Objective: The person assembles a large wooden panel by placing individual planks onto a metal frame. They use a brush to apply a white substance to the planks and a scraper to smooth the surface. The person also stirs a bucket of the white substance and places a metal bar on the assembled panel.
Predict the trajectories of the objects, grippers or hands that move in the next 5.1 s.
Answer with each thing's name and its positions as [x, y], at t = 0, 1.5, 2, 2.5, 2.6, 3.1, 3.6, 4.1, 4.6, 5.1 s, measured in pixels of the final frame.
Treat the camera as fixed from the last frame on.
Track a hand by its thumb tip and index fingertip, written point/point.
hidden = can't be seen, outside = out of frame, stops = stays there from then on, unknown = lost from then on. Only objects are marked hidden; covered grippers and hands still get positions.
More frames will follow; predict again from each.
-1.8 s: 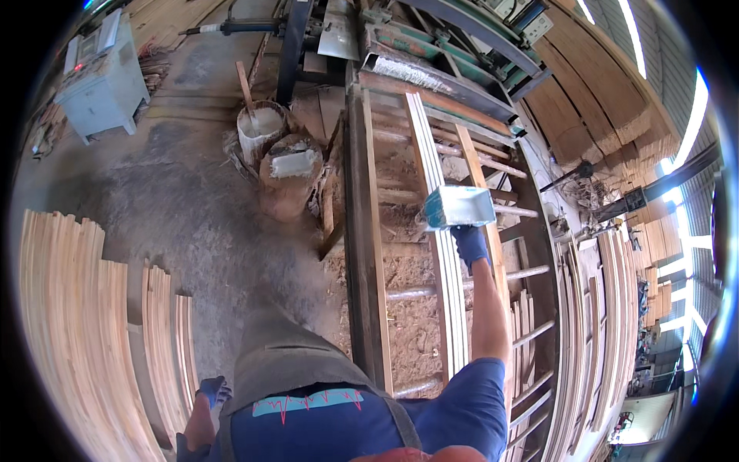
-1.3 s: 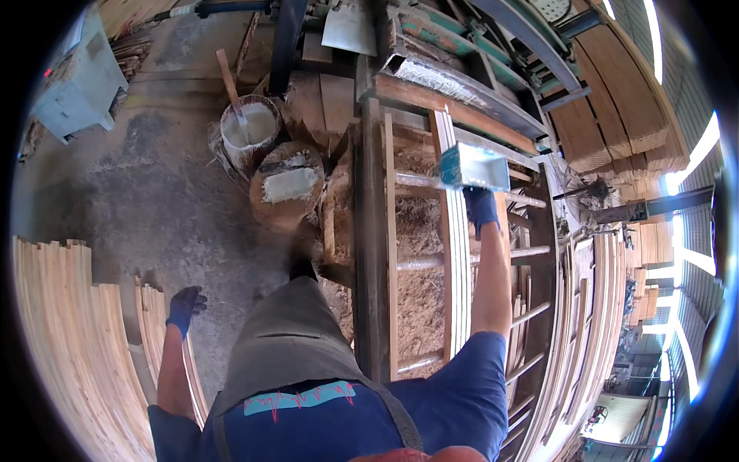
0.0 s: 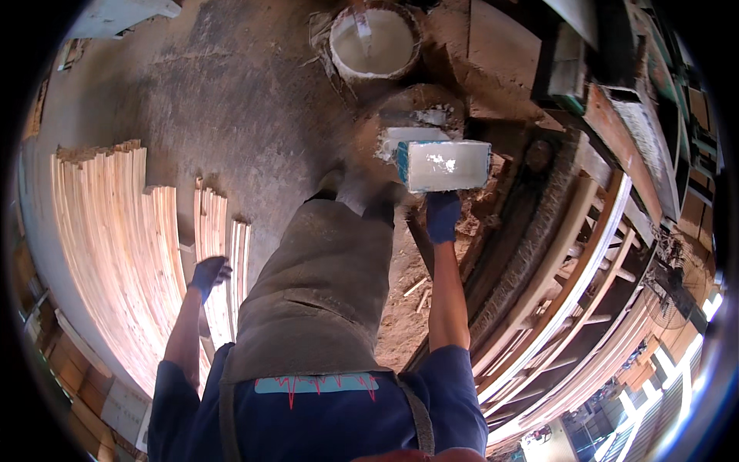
blue glue applicator box with handle: [445, 165] [408, 190] stops
bundle of glue-coated planks: [566, 277] [566, 277] [404, 409] [406, 404] [406, 410] [418, 411] [413, 406] [436, 435] [467, 434] hidden
left hand: [222, 257]/[227, 260] [483, 385]/[471, 377] [488, 364]/[488, 355] [486, 413]/[491, 392] [490, 410]/[493, 390] [495, 385]/[490, 371] [472, 364]/[460, 354] [431, 443]/[431, 435] [332, 404]/[337, 393] [225, 346]/[237, 333]
right hand: [429, 189]/[432, 181] [341, 457]/[348, 450] [375, 447]/[383, 439] [394, 448]/[402, 441] [394, 453]/[401, 446] [403, 451]/[404, 447] [395, 449]/[392, 442] [393, 444]/[394, 438] [428, 450]/[431, 442] [366, 333]/[366, 333]

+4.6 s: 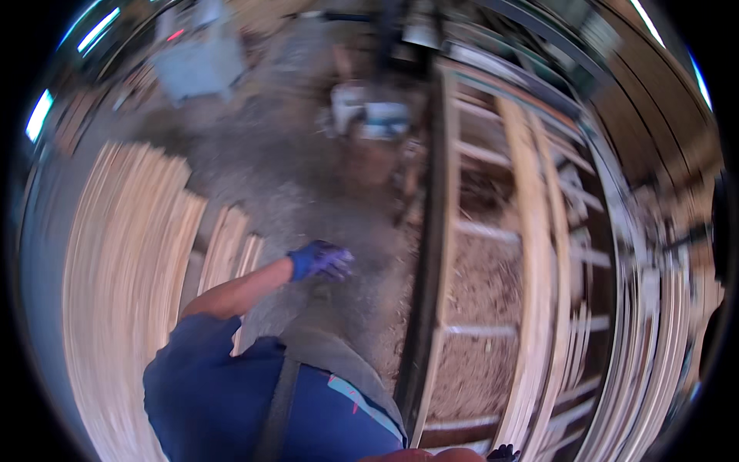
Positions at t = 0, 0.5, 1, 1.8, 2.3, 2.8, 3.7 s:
stack of long bare planks: [179, 254] [179, 254] [179, 254] [179, 254] [204, 219] [198, 229] [140, 245]
left hand: [346, 252]/[352, 259] [255, 177]/[267, 183] [233, 262]/[245, 265] [185, 155]/[186, 166] [194, 152]/[192, 161] [193, 149]/[192, 157] [174, 178]/[173, 174]
right hand: [514, 453]/[513, 443] [378, 215]/[378, 222] [293, 79]/[295, 83] [197, 128]/[203, 127] [213, 147]/[212, 153] [209, 156]/[212, 158] [177, 164]/[186, 166]

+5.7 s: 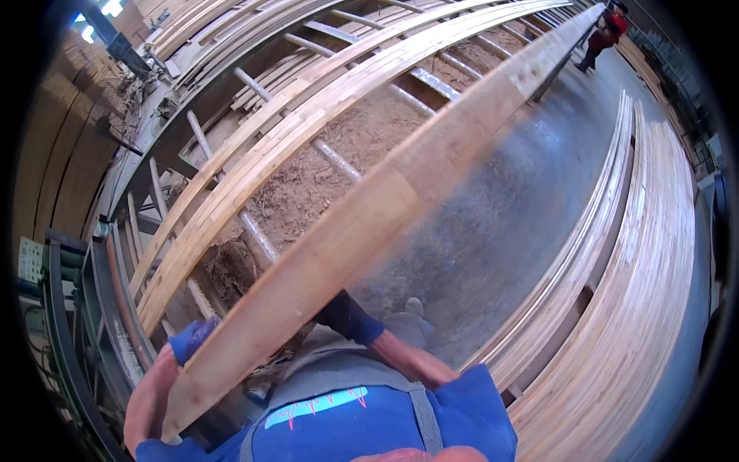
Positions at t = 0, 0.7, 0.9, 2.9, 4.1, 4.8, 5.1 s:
stack of long bare planks: [387, 202] [302, 264] [280, 268] [252, 291] [306, 236] [324, 187] [324, 187]
single wide pale plank: hidden hidden hidden hidden [245, 284] [245, 249] [288, 230]
left hand: [219, 322]/[227, 336] [215, 279]/[210, 297] [190, 283]/[181, 276] [171, 386]/[164, 382] [179, 397]/[174, 387] [115, 348]/[116, 332] [186, 342]/[193, 316]
right hand: [321, 296]/[305, 286] [272, 239]/[262, 224] [274, 232]/[260, 218] [216, 271]/[221, 272] [246, 280]/[239, 258] [257, 251]/[246, 239] [263, 268]/[258, 256]

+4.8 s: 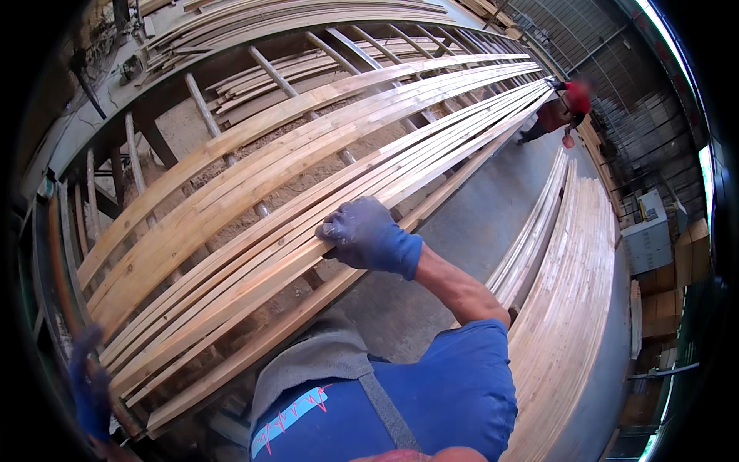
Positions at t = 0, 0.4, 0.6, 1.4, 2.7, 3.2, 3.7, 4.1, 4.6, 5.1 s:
stack of long bare planks: [335, 194] [335, 194] [335, 194] [335, 194] [335, 194] [335, 194] [335, 194] [249, 261] [219, 272] [221, 254]
single wide pale plank: [323, 245] [366, 234] [374, 231] [409, 169] [256, 201] [222, 225] [233, 231] [238, 240] [213, 244] hidden
long narrow wooden plank: [335, 289] [335, 289] [335, 289] [335, 289] [335, 289] [335, 289] [335, 289] [335, 289] [335, 289] [255, 316]
left hand: [103, 365]/[93, 337] [234, 353]/[222, 318] [241, 354]/[226, 320] [188, 346]/[172, 296] [191, 260]/[176, 256] [198, 260]/[183, 260] [223, 238]/[215, 250] [274, 313]/[231, 288] [241, 329]/[209, 331] [272, 335]/[247, 338]
right hand: [336, 249]/[329, 235] [341, 267]/[340, 254] [341, 272]/[342, 256] [462, 144]/[454, 148] [321, 176]/[316, 150] [320, 179]/[323, 166] [333, 174]/[336, 168] [290, 197]/[295, 194] [295, 194]/[300, 189] [275, 204]/[279, 199]

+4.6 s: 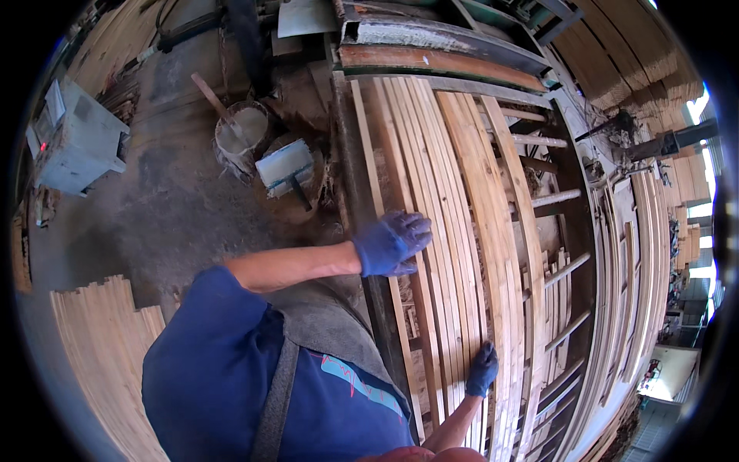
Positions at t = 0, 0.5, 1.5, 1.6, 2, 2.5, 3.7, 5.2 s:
blue glue applicator box with handle: [284, 164] [284, 164] [284, 164] [284, 164] [287, 170] [357, 137] [426, 77] [417, 129]
stack of long bare planks: [448, 248] [449, 250] [450, 216] stops
long narrow wooden plank: [393, 283] [396, 268] [391, 216] [396, 302] stops
left hand: [415, 265]/[429, 234] [395, 290]/[403, 264] [390, 294]/[402, 273] [360, 294]/[373, 272] [202, 303]/[203, 311] [244, 266]/[245, 270] [243, 269]/[251, 276] [258, 268]/[265, 274]
right hand: [489, 345]/[486, 345] [490, 327]/[487, 327] [475, 259]/[477, 250] [373, 207]/[371, 199] [290, 185]/[295, 186] [366, 183]/[361, 182] [425, 102]/[425, 113] [429, 164]/[432, 156]

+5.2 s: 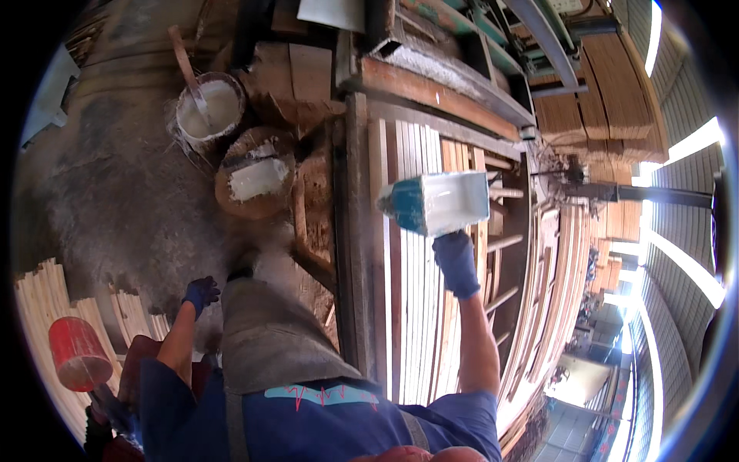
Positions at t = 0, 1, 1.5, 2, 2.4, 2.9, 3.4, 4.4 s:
blue glue applicator box with handle: [436, 203] [447, 388] [433, 455] outside outside outside outside outside
left hand: [211, 276]/[217, 281] [391, 455]/[391, 445] outside outside outside outside outside outside
right hand: [435, 235]/[436, 225] [436, 385]/[435, 380] [423, 450]/[423, 446] outside outside outside outside outside

